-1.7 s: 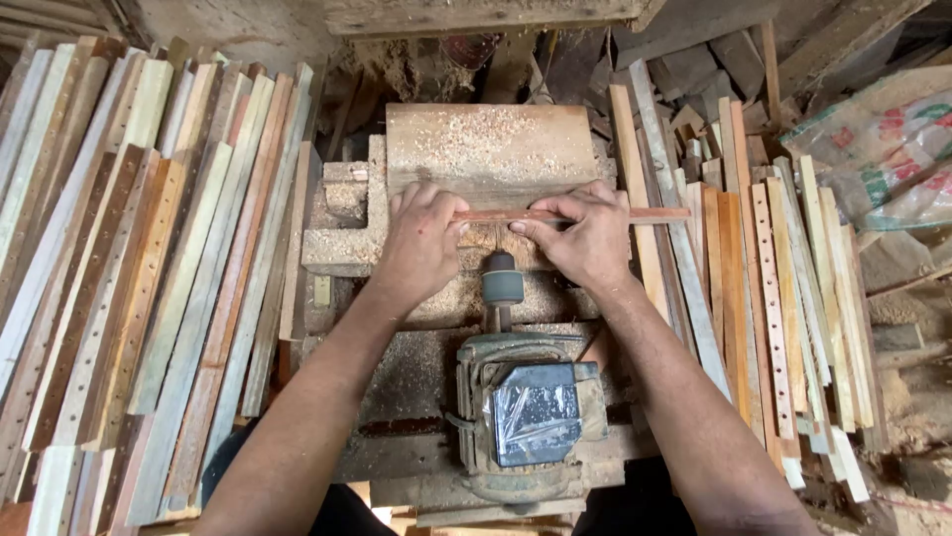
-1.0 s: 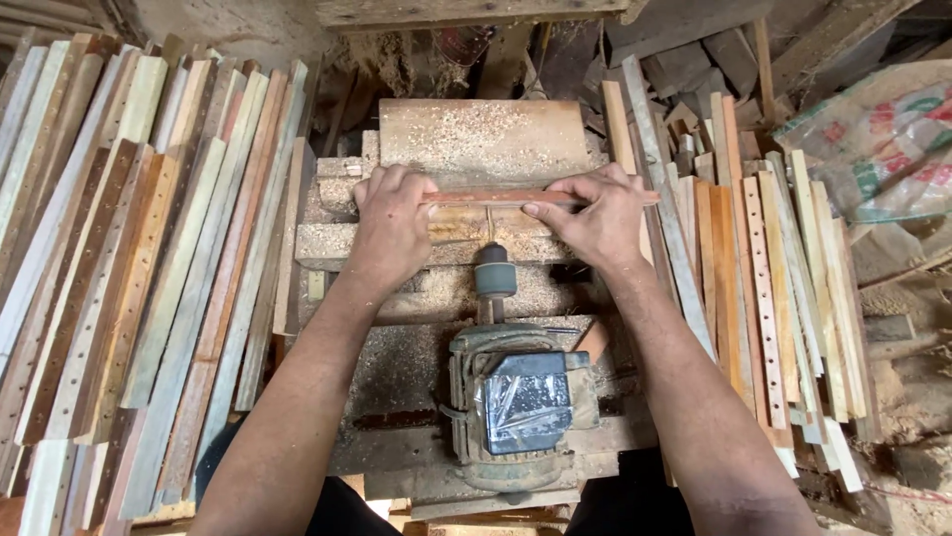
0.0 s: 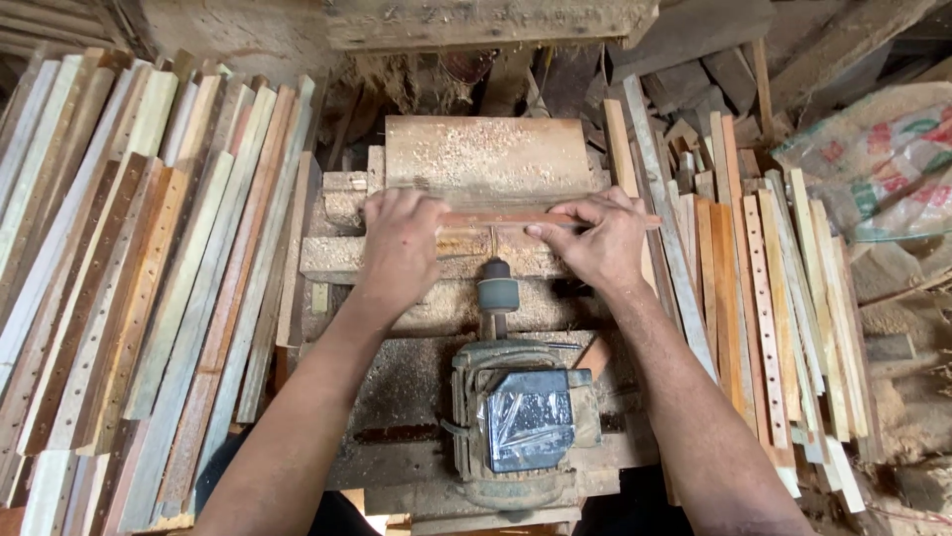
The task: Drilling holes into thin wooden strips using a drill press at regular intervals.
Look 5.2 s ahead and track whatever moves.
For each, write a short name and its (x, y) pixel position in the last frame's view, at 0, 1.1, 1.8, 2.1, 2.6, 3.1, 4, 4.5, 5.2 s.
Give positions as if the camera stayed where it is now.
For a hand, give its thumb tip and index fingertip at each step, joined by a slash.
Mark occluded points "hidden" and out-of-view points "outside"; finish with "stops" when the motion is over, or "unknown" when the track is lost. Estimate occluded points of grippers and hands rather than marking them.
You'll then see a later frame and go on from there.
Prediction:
reddish-pink wooden strip: (515, 219) (508, 218) (497, 207) (496, 213) (494, 217) (494, 226) (470, 214) (471, 221) (454, 207)
left hand: (436, 234)/(447, 218) (461, 220)/(463, 221) (449, 218)/(456, 211) (452, 216)/(456, 215) (455, 221)/(457, 219) (456, 228)/(458, 226) (455, 220)/(460, 214) (457, 223)/(459, 219) (448, 216)/(456, 205)
right hand: (532, 227)/(555, 221) (522, 222)/(547, 219) (526, 218)/(544, 201) (527, 220)/(547, 209) (528, 222)/(548, 216) (529, 224)/(547, 222) (515, 222)/(530, 209) (515, 225)/(530, 214) (518, 219)/(531, 204)

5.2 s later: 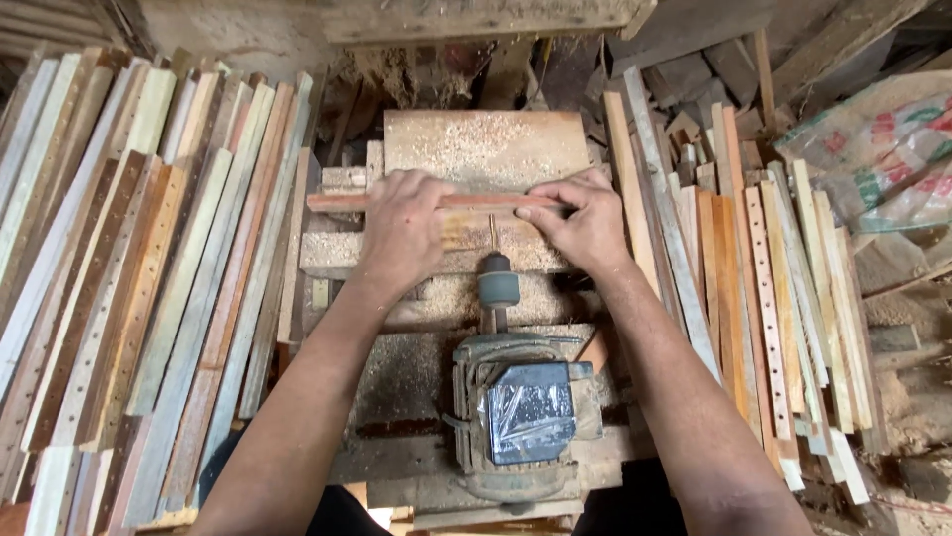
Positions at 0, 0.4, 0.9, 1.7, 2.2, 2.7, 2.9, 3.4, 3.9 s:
reddish-pink wooden strip: (452, 201) (448, 208) (446, 213) (442, 206) (420, 211) (420, 215) (420, 216) (404, 207) (395, 211)

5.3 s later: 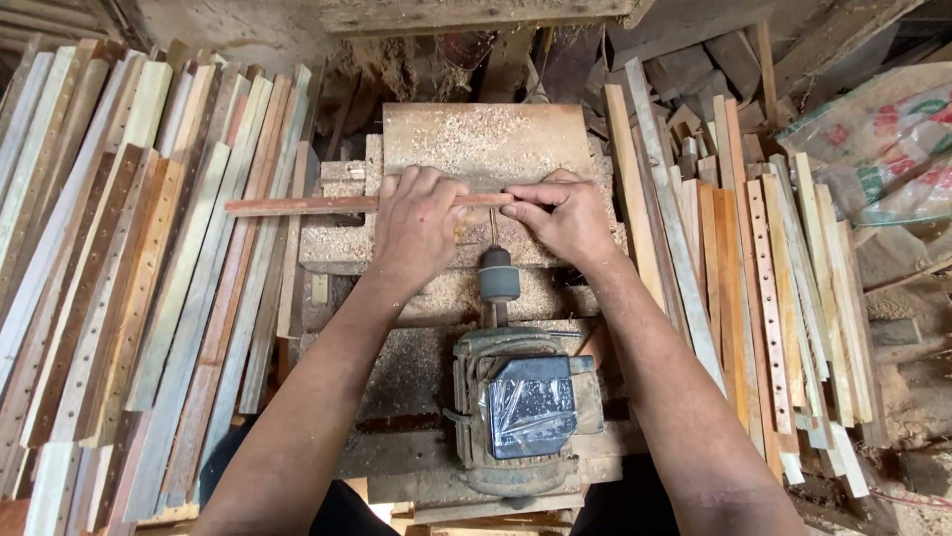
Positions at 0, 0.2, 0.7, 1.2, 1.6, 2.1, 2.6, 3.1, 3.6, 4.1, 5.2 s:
reddish-pink wooden strip: (370, 204) (368, 210) (368, 215) (366, 218) (366, 217) (166, 271) (91, 315) (144, 303) stops
orange-brown wooden strip: (712, 280) (712, 280) (712, 280) (712, 280) (712, 280) (712, 280) (712, 280) (712, 280) (712, 280) (722, 304) (520, 198)
left hand: (458, 205)/(463, 200) (459, 206)/(463, 202) (463, 210)/(462, 208) (461, 216)/(462, 213) (374, 223)/(351, 205) (198, 298)/(172, 287) (152, 327)/(121, 316) (473, 241)/(470, 210) (777, 327)/(782, 297) (767, 336)/(772, 301) (422, 212)/(423, 186)
right hand: (503, 209)/(505, 189) (502, 210)/(504, 188) (505, 214)/(507, 197) (506, 219)/(506, 201) (506, 192)/(508, 173) (139, 242)/(190, 244) (119, 274)/(185, 273) (488, 233)/(491, 232) (793, 289)/(790, 287) (796, 308)/(801, 309) (561, 217)/(560, 194)

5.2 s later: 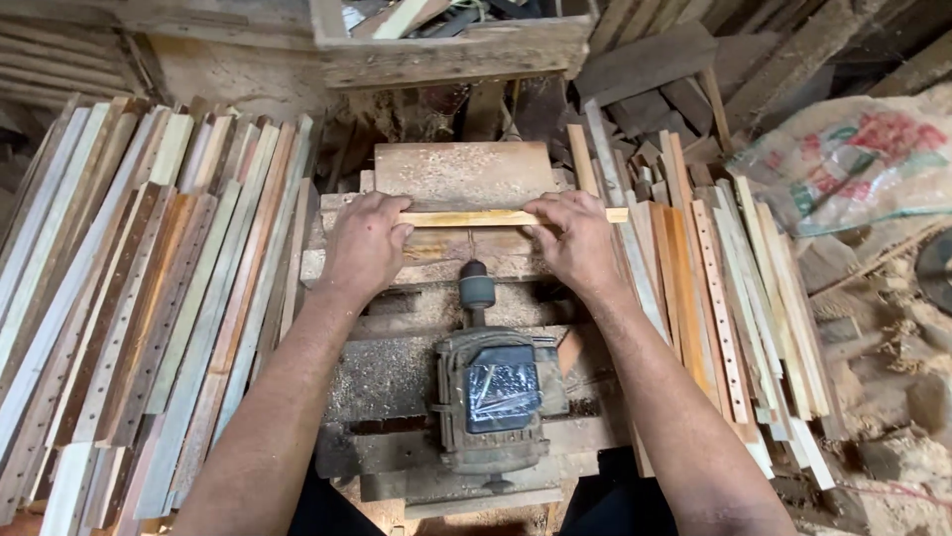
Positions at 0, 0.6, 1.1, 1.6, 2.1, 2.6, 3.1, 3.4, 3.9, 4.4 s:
orange-brown wooden strip: (494, 217) (498, 216) (535, 214) (541, 218) (541, 220) (540, 224) (540, 225) (541, 229) (525, 219) (525, 220)
left hand: (408, 230)/(410, 209) (411, 228)/(423, 216) (444, 224)/(453, 214) (450, 229)/(455, 220) (449, 228)/(456, 220) (450, 235)/(455, 225) (451, 236)/(456, 227) (452, 238)/(460, 230) (439, 229)/(443, 222) (441, 229)/(446, 226)
right hand: (528, 230)/(525, 210) (515, 228)/(517, 208) (489, 226)/(497, 208) (485, 222)/(500, 217) (487, 224)/(501, 220) (487, 227)/(502, 223) (486, 227)/(501, 224) (489, 233)/(505, 229) (494, 227)/(509, 217) (492, 224)/(508, 217)

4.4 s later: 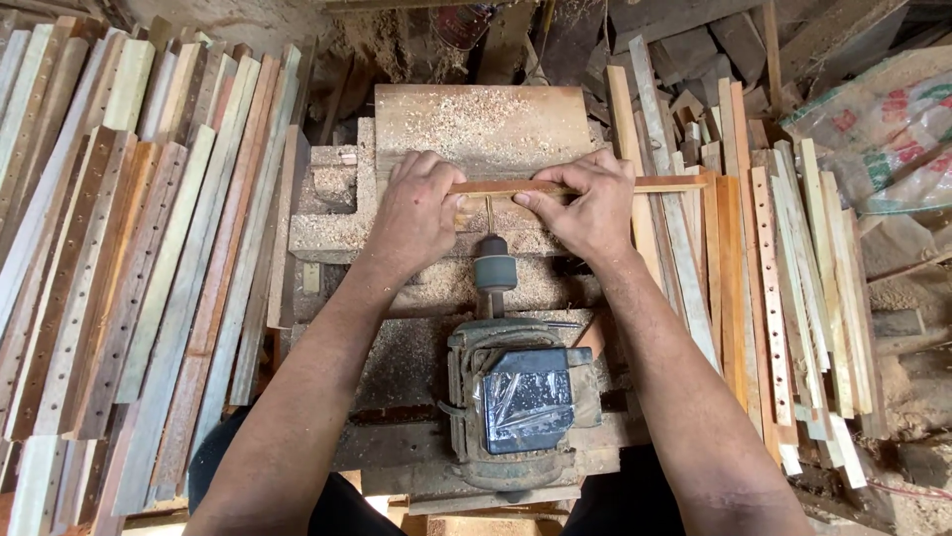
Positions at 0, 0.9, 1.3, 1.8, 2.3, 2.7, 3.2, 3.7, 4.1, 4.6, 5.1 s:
orange-brown wooden strip: (559, 186) (558, 190) (558, 193) (552, 195) (534, 183) (538, 186) (539, 190) (538, 193) (528, 180) (518, 186) (517, 187)

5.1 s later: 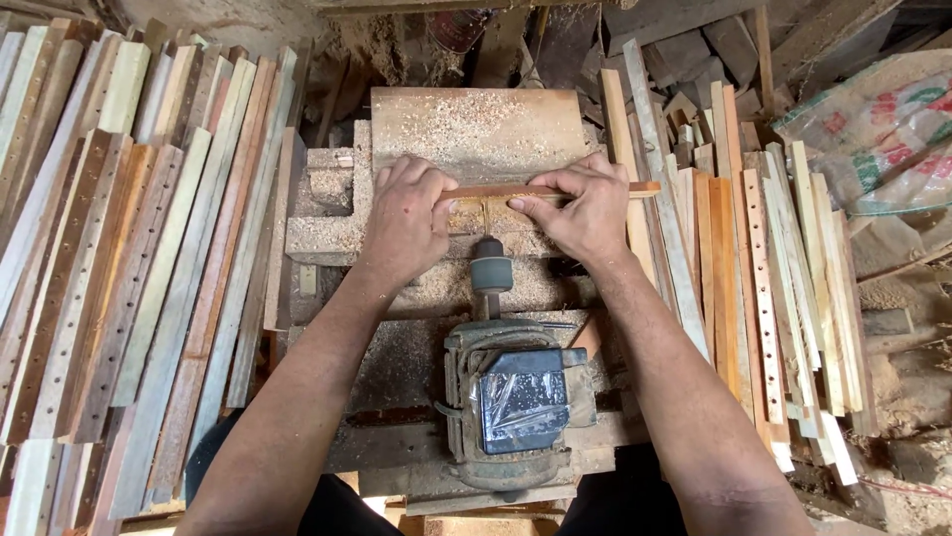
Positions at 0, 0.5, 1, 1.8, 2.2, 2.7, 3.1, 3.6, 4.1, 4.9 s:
orange-brown wooden strip: (513, 191) (513, 195) (512, 201) (494, 188) (494, 190) (494, 204) (484, 187) (488, 190) (487, 195) (465, 185)
left hand: (449, 197)/(454, 191) (449, 202)/(454, 196) (449, 208)/(458, 202) (451, 193)/(452, 187) (449, 199)/(452, 192) (448, 209)/(451, 207) (431, 198)/(426, 193) (440, 198)/(446, 191) (443, 205)/(447, 198) (448, 198)/(447, 183)

